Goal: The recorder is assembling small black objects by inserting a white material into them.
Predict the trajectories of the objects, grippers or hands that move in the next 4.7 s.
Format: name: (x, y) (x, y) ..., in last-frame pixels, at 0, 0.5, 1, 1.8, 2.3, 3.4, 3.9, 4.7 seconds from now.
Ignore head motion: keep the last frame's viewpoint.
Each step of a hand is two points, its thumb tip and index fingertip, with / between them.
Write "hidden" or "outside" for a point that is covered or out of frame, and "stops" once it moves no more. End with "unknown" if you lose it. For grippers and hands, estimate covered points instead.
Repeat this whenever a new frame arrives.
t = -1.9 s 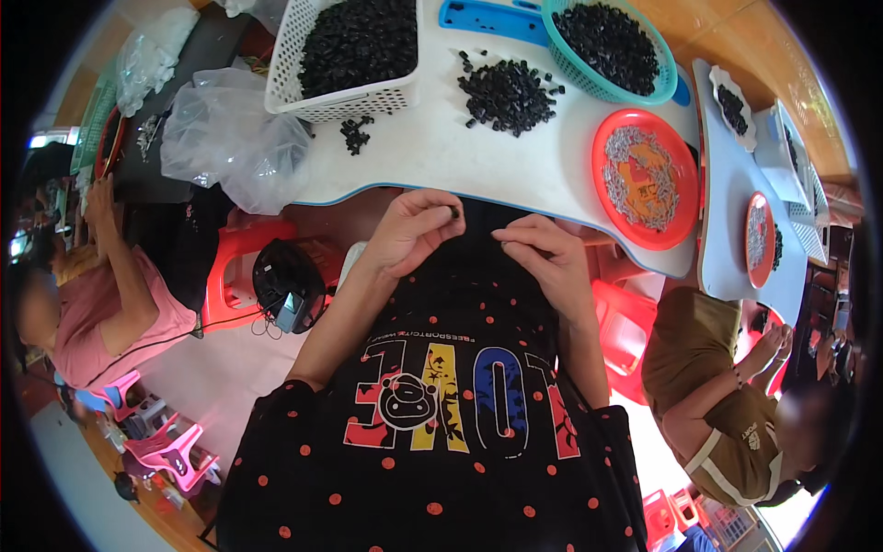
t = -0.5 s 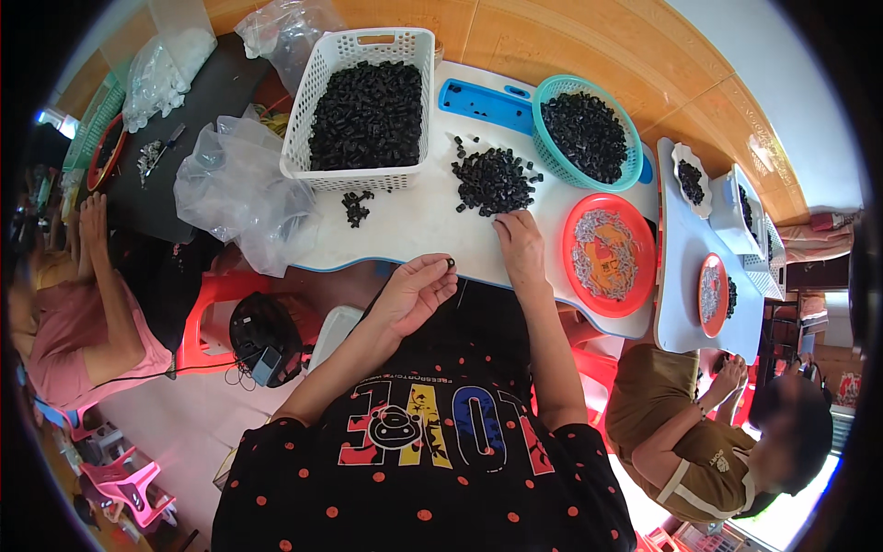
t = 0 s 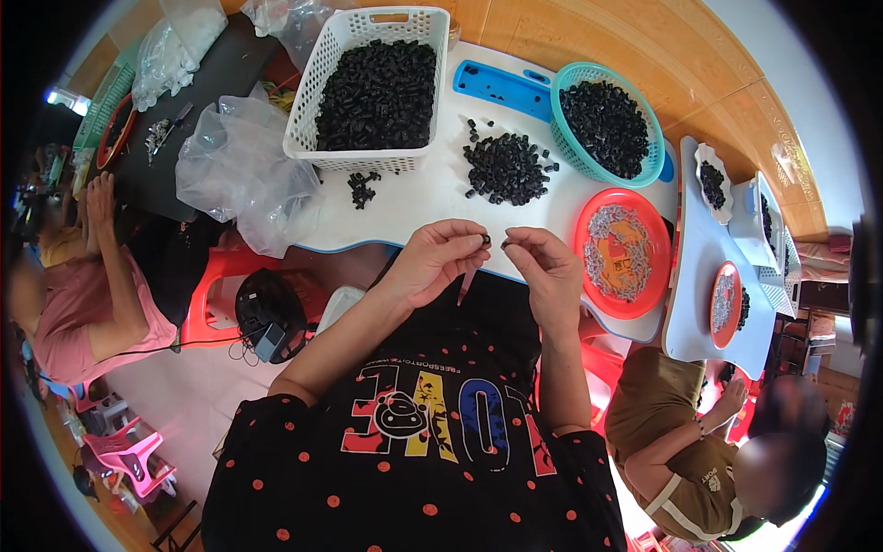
small black plastic cap: (505, 244) (495, 249) (486, 249) hidden hidden hidden hidden hidden
small black plastic shell: hidden hidden hidden hidden hidden (457, 209) (452, 220) (510, 255)
left hand: (471, 238)/(479, 232) (479, 247)/(488, 238) (472, 250)/(481, 236) (477, 254)/(489, 244) (400, 147)/(403, 121) (455, 215)/(456, 207) (448, 227)/(451, 217) (498, 253)/(507, 245)
right hand: (509, 249)/(508, 236) (499, 254)/(501, 247) (488, 252)/(490, 248) (482, 265)/(481, 245) (524, 235)/(516, 221) (626, 280)/(629, 277) (627, 279)/(630, 272) (625, 261)/(623, 252)

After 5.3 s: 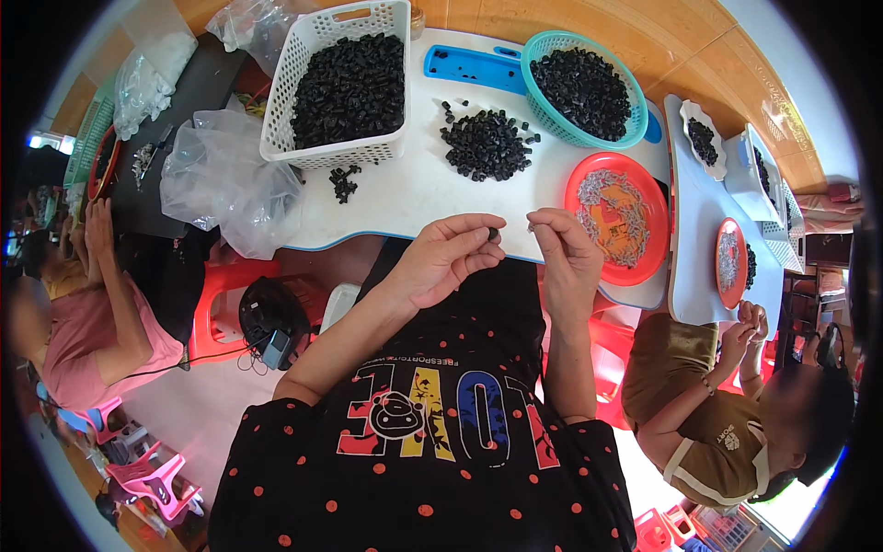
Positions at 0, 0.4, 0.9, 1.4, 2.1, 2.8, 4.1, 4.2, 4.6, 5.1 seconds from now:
small black plastic shell: (493, 233) (490, 228) (491, 234) (470, 224) (452, 212) (462, 230) hidden hidden hidden hidden
small white insert: (531, 226) (502, 228) (496, 232) hidden hidden hidden hidden hidden hidden hidden
small black plastic cap: hidden hidden hidden hidden (484, 192) (467, 230) hidden hidden hidden hidden
small black plastic shell: hidden hidden hidden hidden hidden hidden hidden hidden (473, 175) (489, 195)
left hand: (480, 232)/(497, 219) (474, 230)/(488, 219) (474, 240)/(485, 229) (456, 230)/(465, 219) (441, 219)/(448, 208) (451, 236)/(460, 222) (450, 246)/(466, 224) (451, 247)/(467, 225) (364, 132)/(360, 103) (456, 211)/(461, 202)
right hand: (534, 229)/(529, 217) (511, 236)/(510, 223) (505, 237)/(503, 227) (506, 209)/(500, 196) (490, 196)/(488, 189) (472, 237)/(474, 229) (456, 256)/(450, 231) (457, 255)/(452, 231) (476, 185)/(477, 171) (490, 199)/(491, 185)

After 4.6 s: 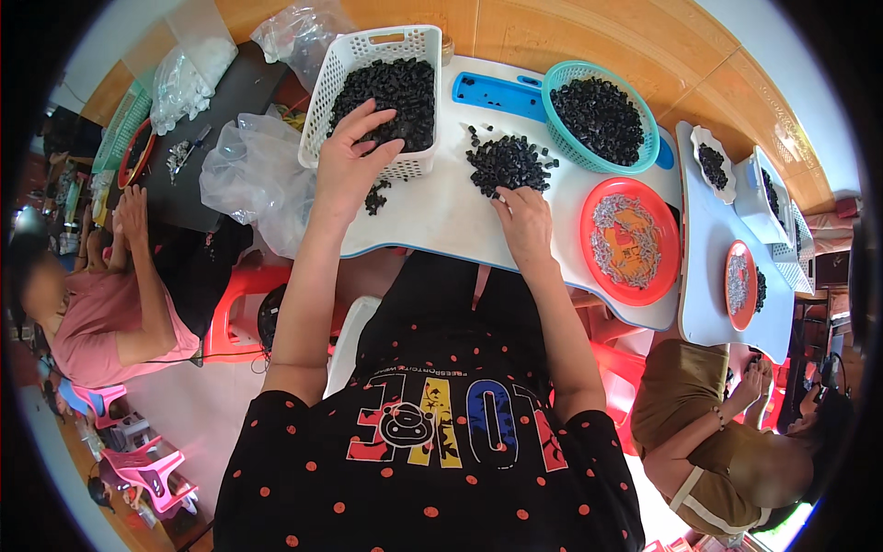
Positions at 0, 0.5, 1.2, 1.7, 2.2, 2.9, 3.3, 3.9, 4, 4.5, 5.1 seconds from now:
small black plastic shell: (495, 196) (509, 216) (497, 244) (499, 247) (521, 252) (505, 262) (449, 240) (462, 230) (466, 232) stops
small white insert: hidden hidden hidden hidden (576, 261) (509, 262) hidden hidden hidden hidden hidden
small black plastic cap: hidden (474, 201) (474, 201) (474, 201) (474, 201) (474, 201) (474, 201) (481, 230) (474, 234) (471, 238) (472, 241)
left hand: (397, 148)/(394, 121) (478, 229)/(483, 221) (490, 239)/(497, 234) (491, 245)/(499, 240) (508, 249)/(519, 244) (495, 261)/(505, 255) (438, 241)/(448, 233) (448, 232)/(459, 221) stops
right hand: (497, 206)/(499, 193) (510, 220)/(511, 206) (607, 273)/(611, 265) (645, 272)/(646, 268) (581, 268)/(582, 262) (513, 268)/(520, 265) (477, 209)/(481, 199) (489, 232)/(482, 218) (482, 239)/(477, 226) (480, 242)/(476, 233) (469, 242)/(467, 221)

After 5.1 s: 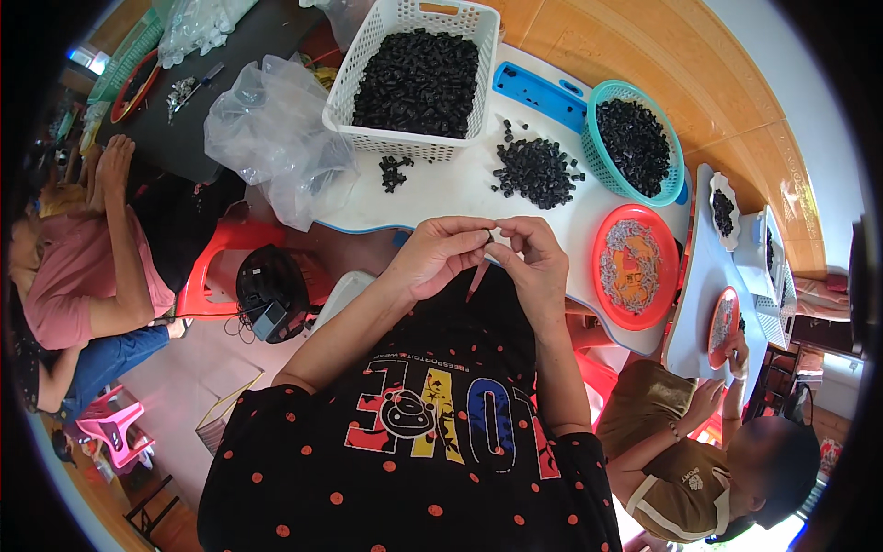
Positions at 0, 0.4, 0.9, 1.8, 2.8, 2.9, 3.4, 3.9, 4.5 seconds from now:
small black plastic shell: hidden hidden hidden (513, 198) (511, 266) (512, 268) (517, 260) (519, 262) (481, 238)
small white insert: hidden hidden hidden hidden hidden (644, 292) (624, 275) (523, 269) hidden
left hand: (475, 235)/(491, 221) (477, 240)/(496, 221) (483, 242)/(496, 218) (445, 132)/(449, 100) (502, 261)/(510, 257) (503, 262)/(510, 258) (506, 253)/(515, 249) (507, 258)/(515, 251) (467, 236)/(477, 232)
right hand: (495, 244)/(497, 223) (488, 256)/(483, 233) (490, 258)/(489, 235) (504, 200)/(514, 194) (648, 297)/(651, 294) (646, 296)/(649, 293) (621, 285)/(624, 278) (529, 273)/(531, 265) (504, 203)/(504, 192)

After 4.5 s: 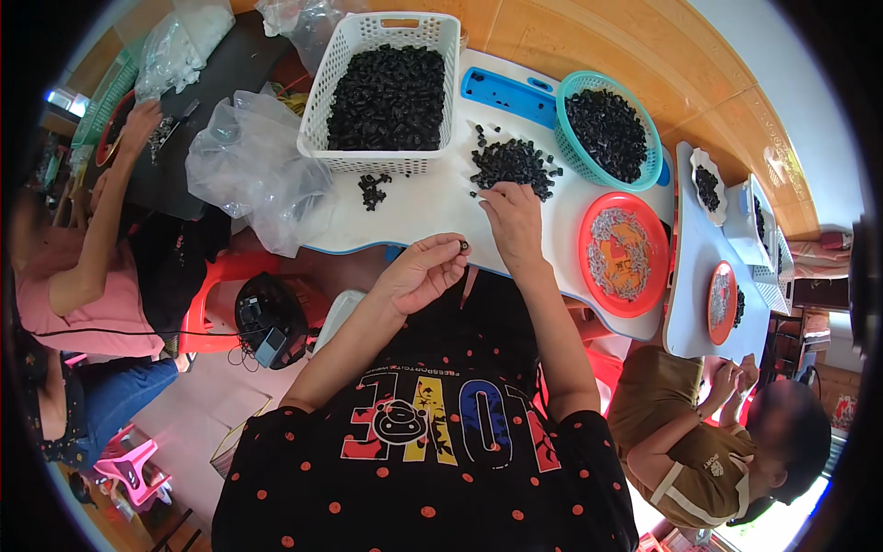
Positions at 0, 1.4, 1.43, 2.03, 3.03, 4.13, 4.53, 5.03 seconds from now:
small black plastic cap: (473, 195) (459, 239) (459, 239) hidden hidden hidden hidden hidden
small black plastic shell: hidden hidden hidden hidden (492, 242) (493, 259) (490, 256) (500, 260)
small white insert: hidden hidden hidden hidden hidden hidden (633, 271) (508, 266)
left hand: (450, 244)/(459, 239) (444, 238)/(454, 227) (444, 238)/(454, 227) (454, 239)/(464, 236) (483, 238)/(490, 239) (484, 260)/(491, 255) (481, 257)/(486, 248) (489, 258)/(498, 252)
right hand: (484, 207)/(482, 197) (458, 252)/(458, 227) (457, 252)/(457, 225) (463, 251)/(459, 234) (498, 253)/(503, 240) (629, 286)/(632, 283) (638, 276)/(640, 273) (517, 270)/(519, 259)

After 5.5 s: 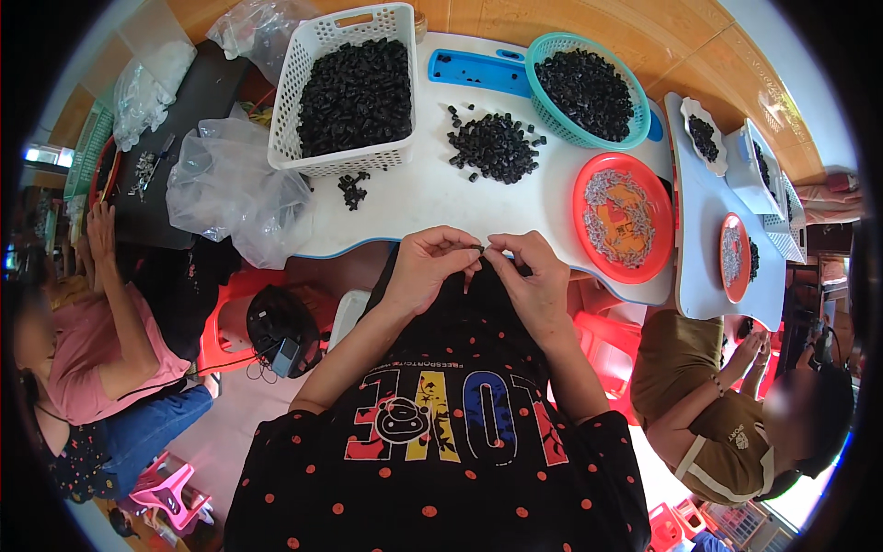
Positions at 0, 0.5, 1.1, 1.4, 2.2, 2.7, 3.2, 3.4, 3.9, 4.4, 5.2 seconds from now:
small black plastic shell: (480, 250) (458, 236) (436, 217) (437, 219) (434, 241) (437, 236) (441, 230) (442, 228) (448, 230) (450, 229) (446, 237)
small black plastic cap: (473, 177) (475, 182) (445, 210) (441, 219) (437, 241) (444, 234) (452, 226) (450, 228) (451, 229) (453, 228) (449, 237)
left hand: (470, 253)/(475, 243) (445, 233)/(457, 235) (423, 220)/(433, 215) (425, 222)/(433, 214) (423, 233)/(436, 233) (428, 231)/(444, 225) (427, 229)/(440, 227) (428, 228)/(439, 224) (435, 229)/(446, 230) (439, 233)/(446, 227) (436, 237)/(446, 235)
right hand: (490, 256)/(495, 237) (475, 190)/(475, 179) (451, 209)/(447, 206) (451, 222)/(448, 219) (438, 250)/(425, 230) (440, 247)/(434, 221) (458, 235)/(452, 223) (459, 233)/(451, 223) (458, 231)/(452, 230) (460, 234)/(454, 226) (452, 241)/(444, 219)

